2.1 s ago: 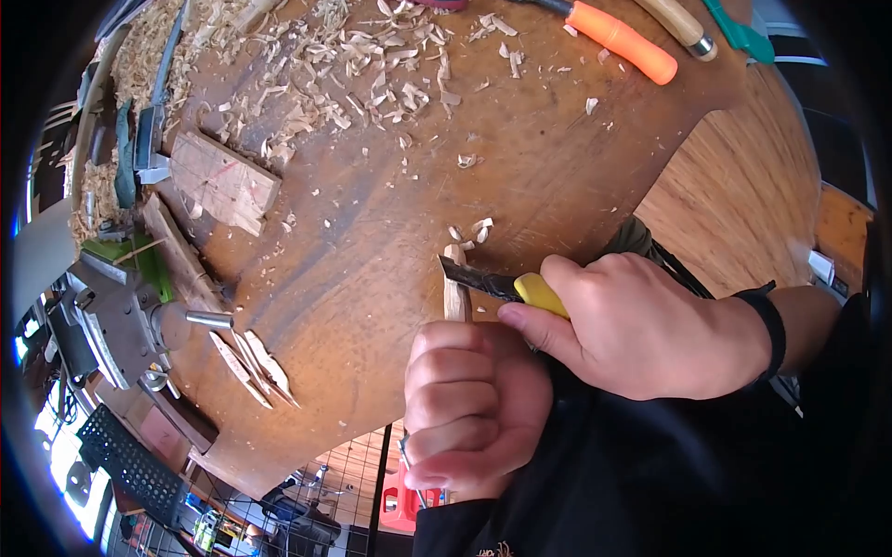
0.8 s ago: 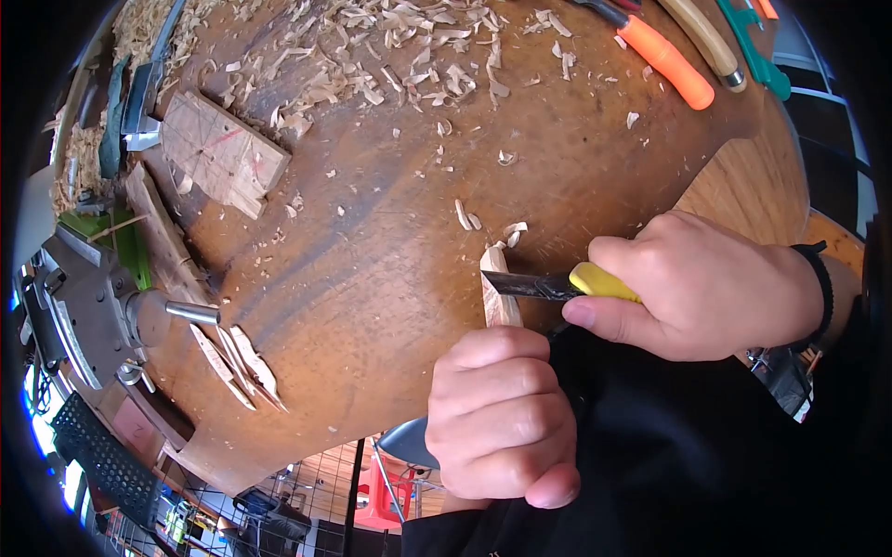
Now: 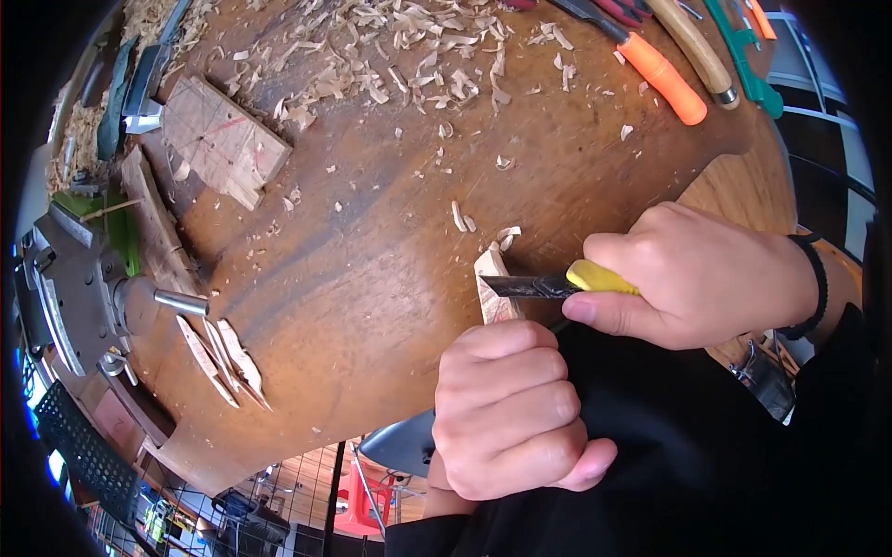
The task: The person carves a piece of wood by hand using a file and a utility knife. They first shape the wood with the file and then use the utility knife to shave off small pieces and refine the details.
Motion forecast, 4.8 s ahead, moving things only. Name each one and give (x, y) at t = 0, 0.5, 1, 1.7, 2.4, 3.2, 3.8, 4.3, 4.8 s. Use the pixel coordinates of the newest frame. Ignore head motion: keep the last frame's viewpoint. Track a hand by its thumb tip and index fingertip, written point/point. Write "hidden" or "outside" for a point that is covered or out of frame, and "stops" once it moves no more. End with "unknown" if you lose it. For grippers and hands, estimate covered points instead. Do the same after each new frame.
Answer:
small carved wood piece: (502, 309) (507, 304) (505, 308) (502, 312) (527, 309) (495, 314) (405, 345) (608, 329) (575, 329)
yellow utility knife: (592, 278) (559, 253) (581, 271) (587, 282) (562, 277) (564, 267) (533, 265) (642, 214) (628, 205)
left hand: (623, 427)/(555, 429) (630, 407)/(564, 428) unknown
right hand: (579, 318)/(633, 289) (548, 291)/(609, 258) (570, 313)/(622, 272) (575, 323)/(632, 289) (552, 305)/(608, 297) (544, 290)/(602, 301) (489, 360)/(480, 306) (595, 215)/(579, 228) (575, 217)/(559, 243)

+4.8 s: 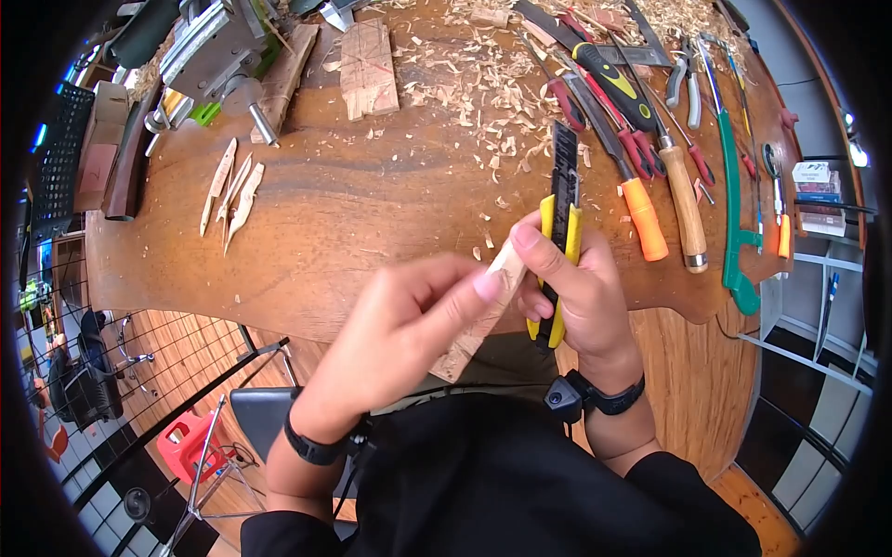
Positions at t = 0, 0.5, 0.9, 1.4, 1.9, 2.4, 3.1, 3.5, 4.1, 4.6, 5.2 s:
small carved wood piece: (485, 312) (466, 234) (450, 218) (449, 212) (456, 217) (459, 224) (323, 172) (419, 192) (420, 246) (414, 244) (416, 252)
yellow utility knife: (560, 244) (541, 279) (548, 255) (545, 251) (540, 250) (538, 251) (535, 251) (533, 251) (506, 270) (482, 282) (474, 290)
left hand: (492, 275)/(493, 286) (477, 241)/(484, 268) (416, 208)/(483, 215) (410, 217)/(478, 198) (427, 230)/(478, 199) (446, 244)/(477, 199) (309, 143)/(302, 181) (404, 209)/(444, 200) (423, 264)/(404, 242) (452, 314)/(404, 279) (498, 369)/(446, 298)
right hand: (523, 224)/(507, 250) (530, 228)/(505, 314) (533, 205)/(498, 261) (517, 222)/(483, 252) (512, 226)/(484, 252) (510, 225)/(486, 256) unknown

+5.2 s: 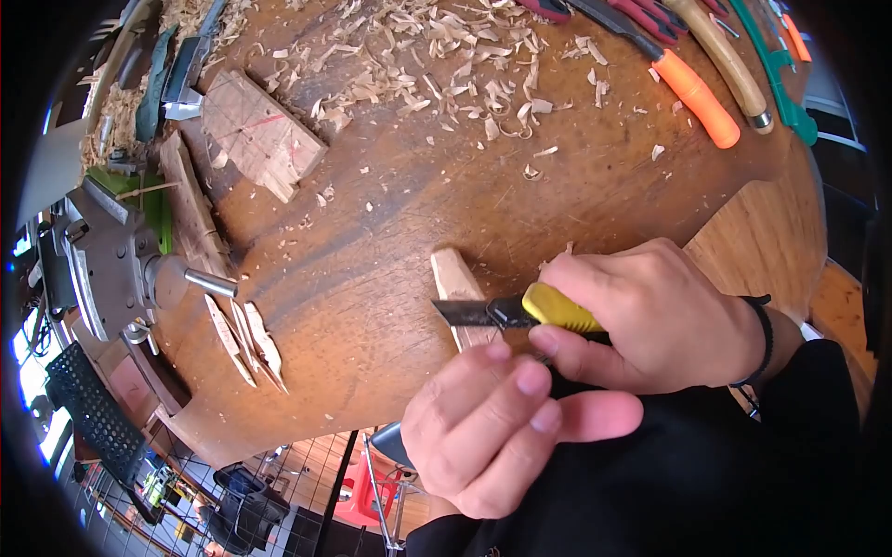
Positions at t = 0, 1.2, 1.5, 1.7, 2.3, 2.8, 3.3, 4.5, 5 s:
small carved wood piece: (471, 331) (472, 341) (468, 337) (467, 332) (451, 331) (449, 337) (447, 337) (446, 357) (454, 353)
yellow utility knife: (557, 309) (596, 343) (596, 345) (597, 343) (555, 357) (589, 350) (547, 299) (571, 336) (564, 335)
left hand: (626, 405)/(544, 401) (601, 499)/(557, 464) (588, 498)/(542, 453) (593, 484)/(543, 439) (459, 515)/(459, 467) (466, 511)/(476, 459) (485, 506)/(480, 454) (507, 491)/(492, 444) (472, 507)/(468, 458)
right hand: (539, 338)/(575, 301) (579, 383)/(592, 330) (578, 369)/(593, 319) (593, 339)/(604, 315) (582, 334)/(578, 323) (613, 339)/(610, 325) (589, 292)/(569, 274) (611, 337)/(603, 321) (609, 330)/(590, 311)

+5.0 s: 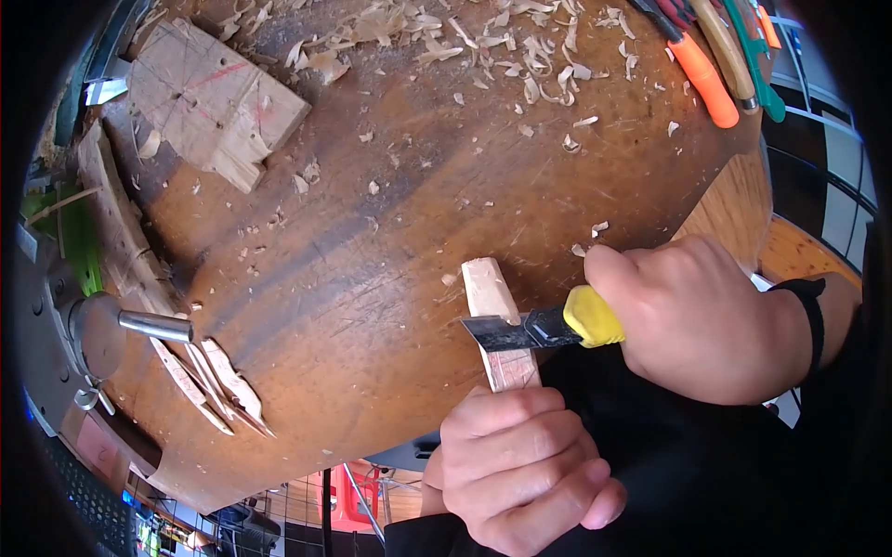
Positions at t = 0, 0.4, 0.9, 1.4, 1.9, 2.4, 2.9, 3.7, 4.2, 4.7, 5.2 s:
small carved wood piece: (510, 365) (529, 370) (510, 357) (520, 373) (503, 376) (519, 383) (541, 385) (524, 386) (513, 375) (531, 387) (524, 385)
yellow utility knife: (592, 317) (589, 304) (582, 311) (601, 302) (562, 276) (603, 320) (571, 318) (568, 312) (594, 318) (579, 315) (558, 311)
left hand: (590, 527)/(556, 477) (629, 490)/(580, 458) (595, 521)/(567, 480) (614, 507)/(570, 471) (604, 524)/(565, 477) (639, 505)/(585, 461) (649, 491)/(589, 452) (629, 503)/(573, 459) (616, 515)/(568, 468) (631, 486)/(569, 451) (618, 510)/(567, 464)
right hand: (635, 307)/(621, 290) (621, 300)/(620, 284) (620, 301)/(612, 282) (632, 307)/(632, 289) (592, 281)/(591, 257) (635, 326)/(632, 303) (618, 306)/(614, 291) (611, 303)/(606, 289) (632, 310)/(629, 297) (621, 313)/(615, 297) (602, 303)/(599, 284)

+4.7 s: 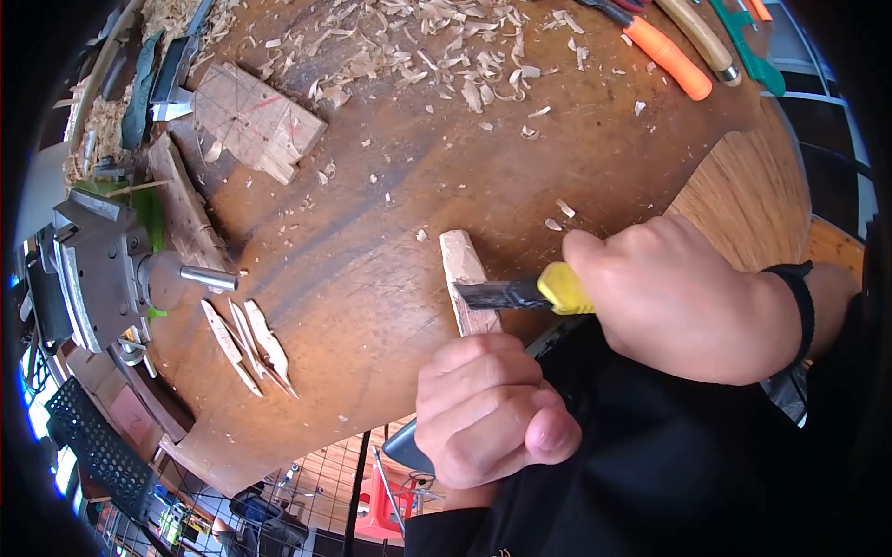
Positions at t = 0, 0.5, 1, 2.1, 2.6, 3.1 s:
yellow utility knife: (564, 288) (543, 284) (566, 289) (536, 282) stops
left hand: (572, 423)/(527, 396) (553, 445)/(525, 408) (556, 433)/(518, 399) (565, 410)/(526, 404) (558, 420)/(530, 409) (554, 416)/(522, 403)
right hand: (608, 287)/(597, 270) (586, 277)/(580, 257) (607, 285)/(596, 267) (584, 275)/(577, 260) stops

